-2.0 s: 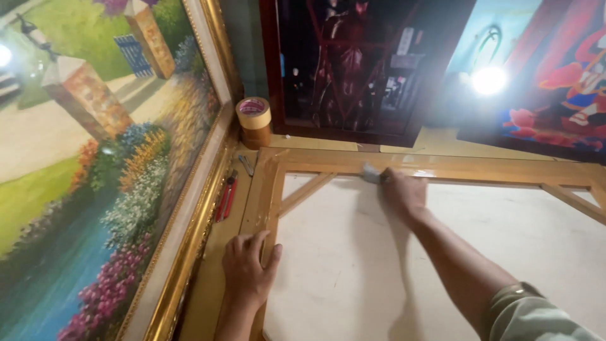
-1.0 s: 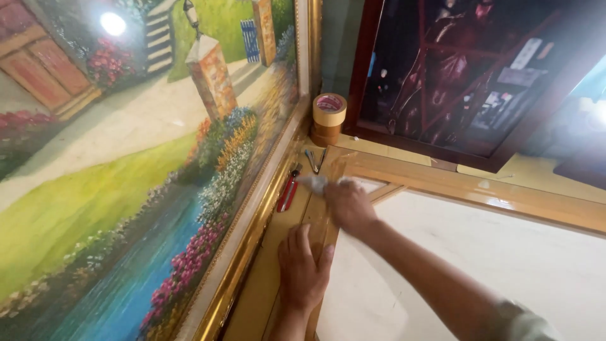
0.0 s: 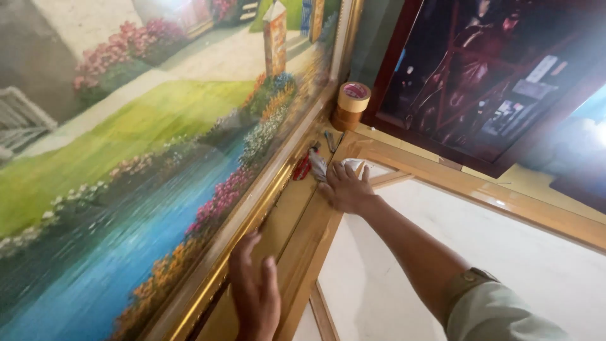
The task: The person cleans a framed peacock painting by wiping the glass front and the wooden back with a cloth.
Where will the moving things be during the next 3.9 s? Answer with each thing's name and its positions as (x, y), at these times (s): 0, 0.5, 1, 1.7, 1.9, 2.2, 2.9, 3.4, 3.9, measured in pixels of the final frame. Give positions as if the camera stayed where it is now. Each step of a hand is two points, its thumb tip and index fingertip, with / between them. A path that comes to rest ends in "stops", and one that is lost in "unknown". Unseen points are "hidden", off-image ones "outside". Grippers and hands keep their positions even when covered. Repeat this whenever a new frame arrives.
grey wiping cloth: (322, 169) (267, 286) outside outside outside outside outside outside outside
left hand: (269, 258)/(259, 236) outside outside/(190, 336) outside outside outside outside outside outside
right hand: (318, 187)/(327, 169) (255, 331)/(266, 275) outside outside outside outside outside outside outside

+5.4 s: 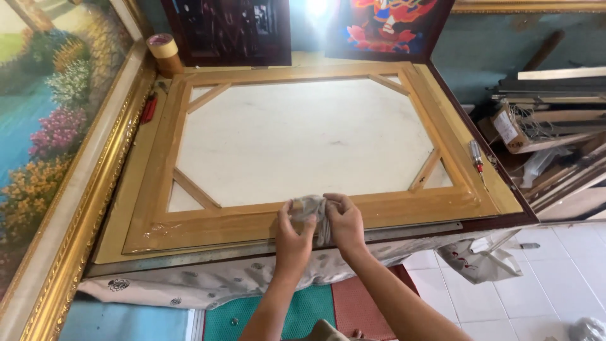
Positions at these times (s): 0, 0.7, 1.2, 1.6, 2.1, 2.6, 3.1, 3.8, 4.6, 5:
grey wiping cloth: (313, 214) (277, 190) (284, 161) (291, 199) (296, 172) (295, 173) (291, 207) (320, 202) (417, 200) (470, 164)
left hand: (315, 213)/(290, 198) (218, 179)/(220, 185) (255, 142)/(259, 143) (308, 166)/(305, 175) (270, 160)/(280, 169) (283, 188)/(280, 186) (275, 202)/(271, 194) (295, 203)/(280, 195) (399, 211)/(374, 191) (425, 198)/(407, 180)
right hand: (323, 201)/(320, 196) (337, 182)/(342, 184) (280, 202)/(285, 180) (295, 163)/(291, 161) (317, 150)/(312, 151) (322, 182)/(318, 174) (283, 225)/(282, 203) (302, 229)/(311, 200) (403, 217)/(412, 190) (452, 165)/(463, 157)

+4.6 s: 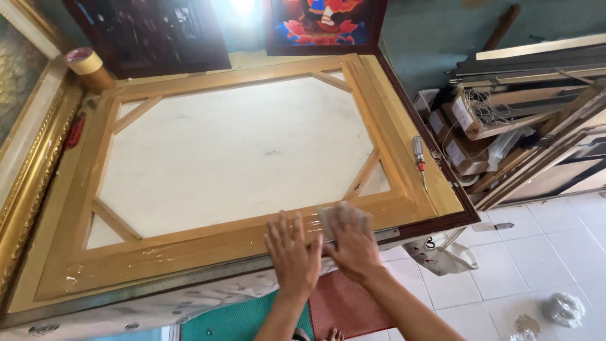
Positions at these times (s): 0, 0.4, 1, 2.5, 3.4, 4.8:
grey wiping cloth: (339, 218) (401, 171) (389, 145) (353, 45) (391, 124) (450, 208)
left hand: (317, 234)/(293, 212) (342, 218)/(327, 197) (354, 170)/(341, 154) (392, 95)/(368, 78) (373, 177)/(363, 164) (366, 208)/(333, 207)
right hand: (322, 239)/(337, 207) (381, 175)/(397, 162) (374, 155)/(385, 141) (339, 51)/(344, 43) (372, 137)/(383, 119) (417, 167)/(419, 161)

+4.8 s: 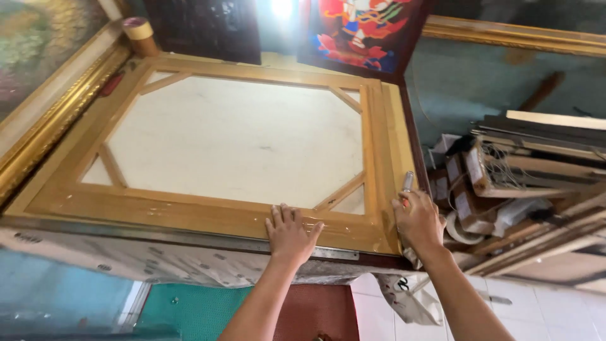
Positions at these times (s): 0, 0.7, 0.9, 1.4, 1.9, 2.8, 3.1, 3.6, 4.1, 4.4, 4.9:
wooden framed canvas painting: (239, 138) (239, 138) (239, 138) (240, 133) (240, 119) (253, 72) (245, 33) outside outside outside outside
left hand: (322, 223)/(296, 214) (135, 196)/(124, 208) (113, 160)/(91, 166) (115, 130)/(81, 124) (89, 105)/(64, 96) outside outside outside unknown
right hand: (391, 200)/(398, 196) (208, 164)/(205, 153) (167, 153)/(164, 143) (119, 128)/(113, 121) (104, 107)/(94, 91) outside outside outside unknown

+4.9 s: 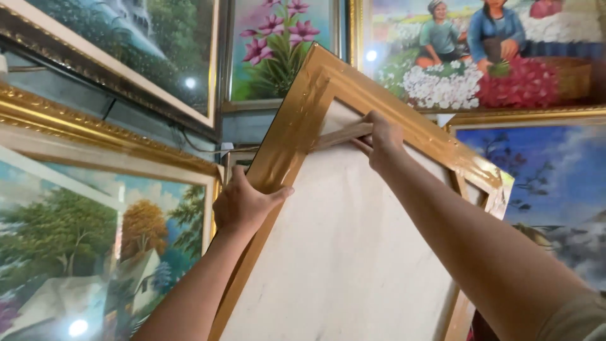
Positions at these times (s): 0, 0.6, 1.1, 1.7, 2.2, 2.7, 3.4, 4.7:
wooden framed canvas painting: (360, 284) (353, 276) (368, 283) (406, 289) outside outside outside outside
left hand: (289, 190)/(245, 173) (268, 208)/(225, 172) (239, 297)/(187, 276) (345, 208)/(319, 160) (344, 270)/(330, 218) (361, 295)/(343, 247) (248, 256)/(228, 263) outside
right hand: (364, 117)/(378, 123) (402, 159)/(414, 108) (447, 157)/(467, 118) (596, 258)/outside outside outside/(605, 319) (457, 251)/(458, 255) outside

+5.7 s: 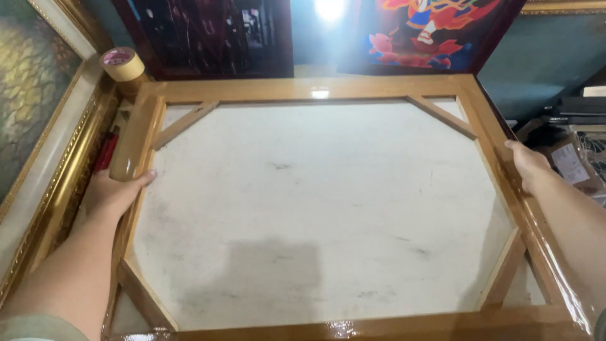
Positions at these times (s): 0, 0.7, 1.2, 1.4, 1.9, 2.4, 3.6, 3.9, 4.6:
grey wiping cloth: hidden hidden outside outside (605, 304) outside (540, 322) outside (366, 324)
wooden framed canvas painting: (320, 199) (311, 189) stops
left hand: (152, 171)/(118, 174) (181, 160)/(152, 144) (408, 320)/(397, 279) (461, 340)/(452, 295) outside/(605, 314) outside/(605, 315) outside outside outside
right hand: (507, 139)/(526, 157) (464, 143)/(477, 139) (459, 252)/(459, 237) (572, 291)/(575, 274) (600, 297)/(591, 284) outside (508, 326)/(517, 294) outside/(296, 337) outside/(338, 311)

